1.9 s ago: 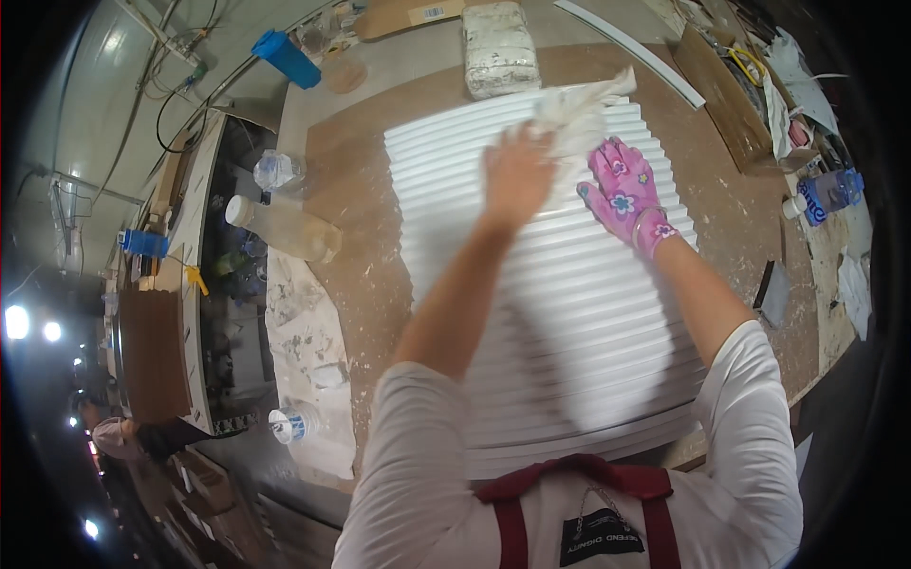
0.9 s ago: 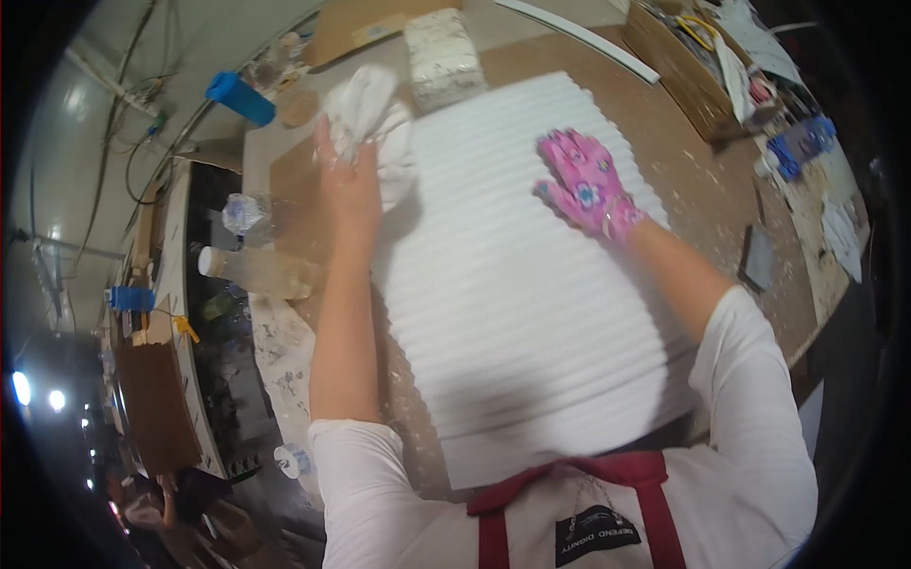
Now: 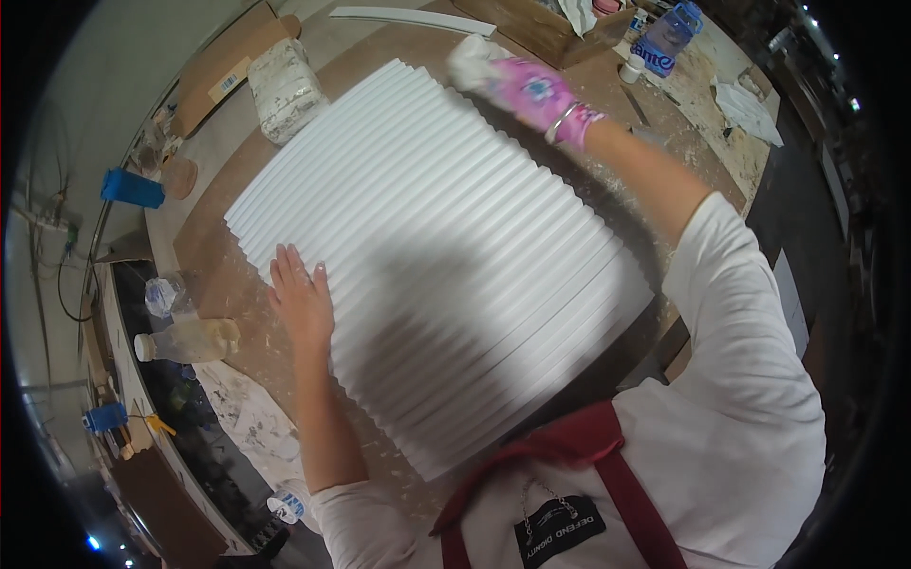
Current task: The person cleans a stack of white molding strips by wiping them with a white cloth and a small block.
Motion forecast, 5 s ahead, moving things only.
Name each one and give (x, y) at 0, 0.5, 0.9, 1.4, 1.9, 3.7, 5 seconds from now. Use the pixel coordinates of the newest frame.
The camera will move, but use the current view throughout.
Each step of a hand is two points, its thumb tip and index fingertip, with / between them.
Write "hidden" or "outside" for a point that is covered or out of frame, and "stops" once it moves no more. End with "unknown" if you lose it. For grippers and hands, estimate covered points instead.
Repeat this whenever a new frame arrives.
white cloth: (481, 68) (496, 95) (512, 103) (530, 103) (504, 139) (472, 64) (297, 145)
left hand: (319, 269)/(289, 248) (317, 267)/(289, 247) (353, 302)/(319, 270) (387, 266)/(358, 234) (388, 267)/(360, 235) (313, 218)/(284, 198) (274, 202)/(258, 183)
right hand: (473, 101)/(471, 99) (528, 94)/(517, 88) (528, 128)/(518, 127) (540, 124)/(535, 109) (504, 149)/(500, 143) (451, 65)/(456, 62) (292, 131)/(274, 137)

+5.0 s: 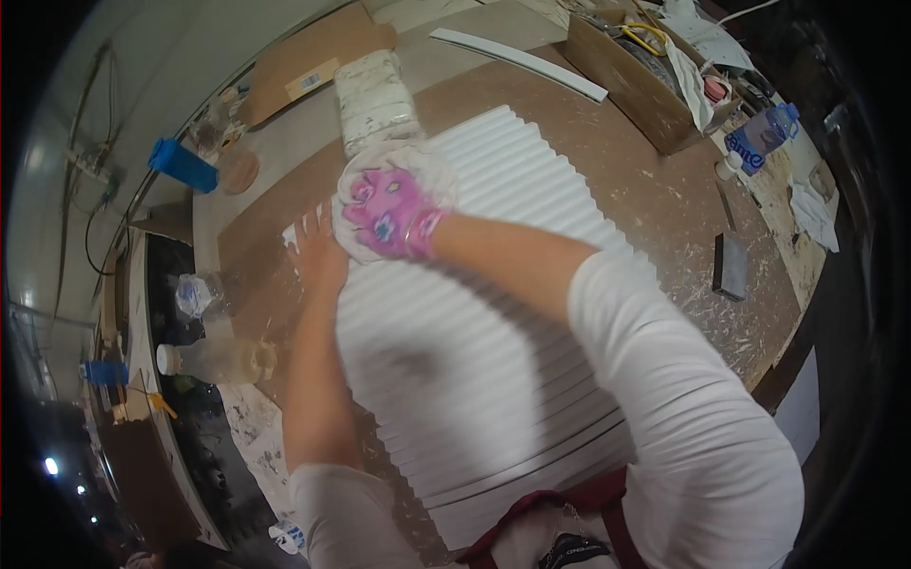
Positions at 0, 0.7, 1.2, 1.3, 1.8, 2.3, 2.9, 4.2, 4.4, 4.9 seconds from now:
white cloth: (391, 185) (355, 183) (384, 169) (369, 188) (464, 149) (486, 120) (507, 108) (439, 158) (393, 186) (428, 166)
left hand: (341, 229)/(326, 203) (341, 225)/(327, 205) (340, 222)/(326, 203) (338, 223)/(325, 205) (340, 222)/(324, 202) (340, 224)/(324, 203) (338, 224)/(324, 203) (452, 172)/(437, 150) (384, 201)/(372, 191) (438, 173)/(427, 156)
right hand: (388, 168)/(365, 168) (356, 195)/(346, 186) (388, 207)/(393, 177) (386, 199)/(389, 176) (439, 146)/(437, 135) (481, 123)/(481, 114) (511, 123)/(506, 109) (494, 144)/(489, 113) stops

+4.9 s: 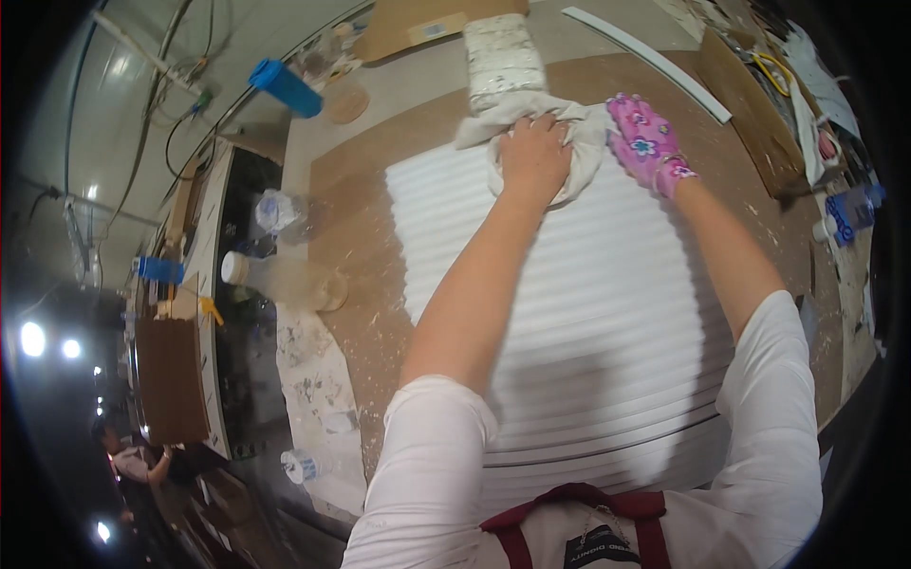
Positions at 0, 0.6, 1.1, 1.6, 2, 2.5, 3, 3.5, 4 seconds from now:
white cloth: (548, 139) (389, 180) (362, 196) (401, 161) (517, 132) (503, 148) (469, 139) (402, 188) (487, 159)
left hand: (558, 149)/(549, 130) (410, 180)/(402, 167) (343, 182)/(355, 183) (388, 146)/(385, 140) (506, 138)/(505, 134) (527, 134)/(520, 120) (461, 119)/(452, 119) (411, 167)/(399, 157) (516, 151)/(499, 138)

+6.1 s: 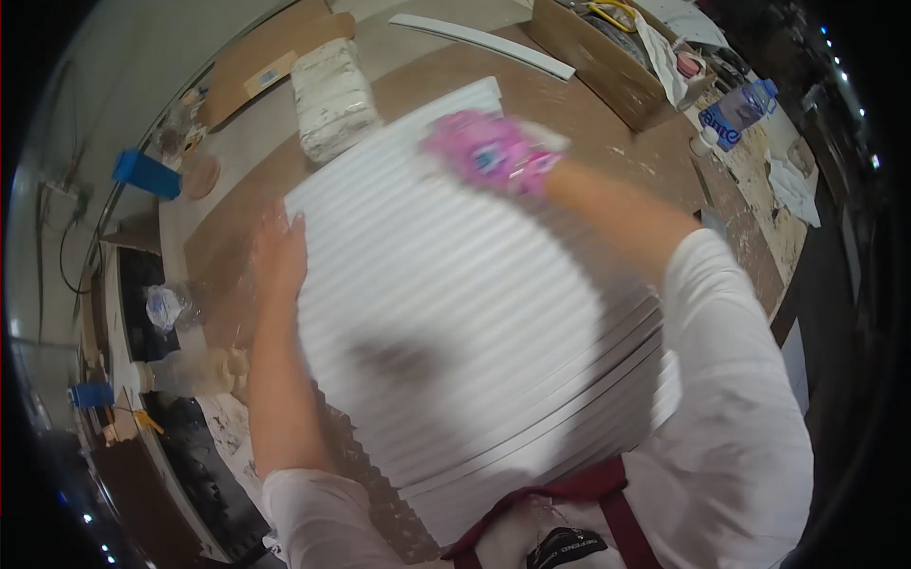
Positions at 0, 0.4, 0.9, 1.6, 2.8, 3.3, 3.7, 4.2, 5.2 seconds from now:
white cloth: (505, 154) (577, 177) (430, 221) (616, 139) (558, 153) (649, 182) stops
small white block: hidden hidden hidden hidden hidden hidden (292, 493) (292, 493) (285, 251)
left hand: (300, 217)/(277, 201) (239, 256)/(252, 251) (319, 256)/(298, 227) (323, 249)/(303, 222) (326, 266)/(301, 240) (322, 265)/(297, 240) (456, 402)/(443, 369) (288, 509)/(272, 495) (286, 264)/(277, 243)
right hand: (436, 161)/(425, 149) (541, 146)/(527, 141) (370, 257)/(351, 240) (597, 123)/(597, 124) (506, 145)/(487, 135) (541, 186)/(533, 140) (508, 221)/(500, 175) (514, 208)/(502, 166) (502, 201)/(497, 160)

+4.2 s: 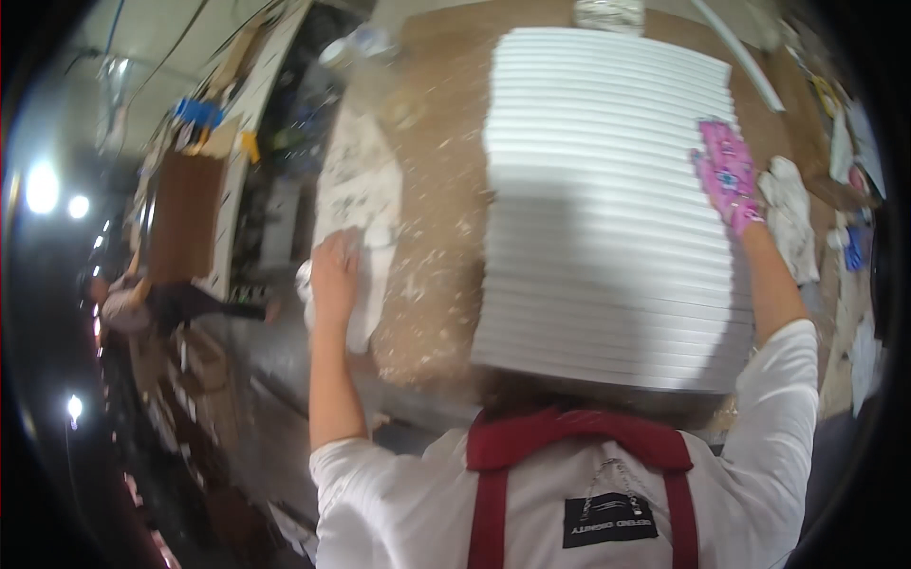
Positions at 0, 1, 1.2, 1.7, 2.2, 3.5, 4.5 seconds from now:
small white block: (376, 236) (522, 57) (543, 56) (655, 71) (645, 76) (548, 59) (717, 90)
left hand: (351, 254)/(349, 231) (511, 68)/(514, 50) (531, 67)/(539, 50) (648, 82)/(651, 65) (625, 59)/(634, 56) (520, 66)/(516, 64) (489, 60)/(489, 58)
right hand: (697, 154)/(705, 122) (694, 141)/(705, 115) (694, 143)/(706, 116) (694, 142)/(705, 115) (693, 115)/(679, 98) (574, 74)/(566, 61) (726, 108)/(730, 81)

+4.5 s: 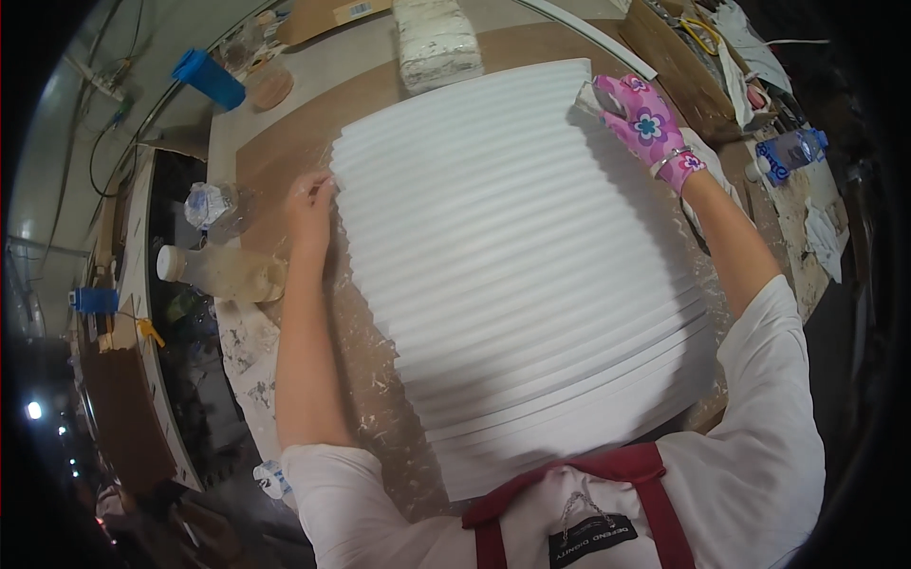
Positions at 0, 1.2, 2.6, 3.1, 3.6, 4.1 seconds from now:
small white block: (588, 100) (600, 116) (483, 166) (485, 169) (565, 146) (350, 243)
left hand: (330, 181)/(330, 177) (345, 210)/(344, 211) (349, 243)/(351, 224) stops
right hand: (604, 114)/(599, 81) (599, 119)/(607, 111) (483, 181)/(481, 181) (490, 175)/(494, 169) (587, 158)/(572, 138) (373, 249)/(369, 242)

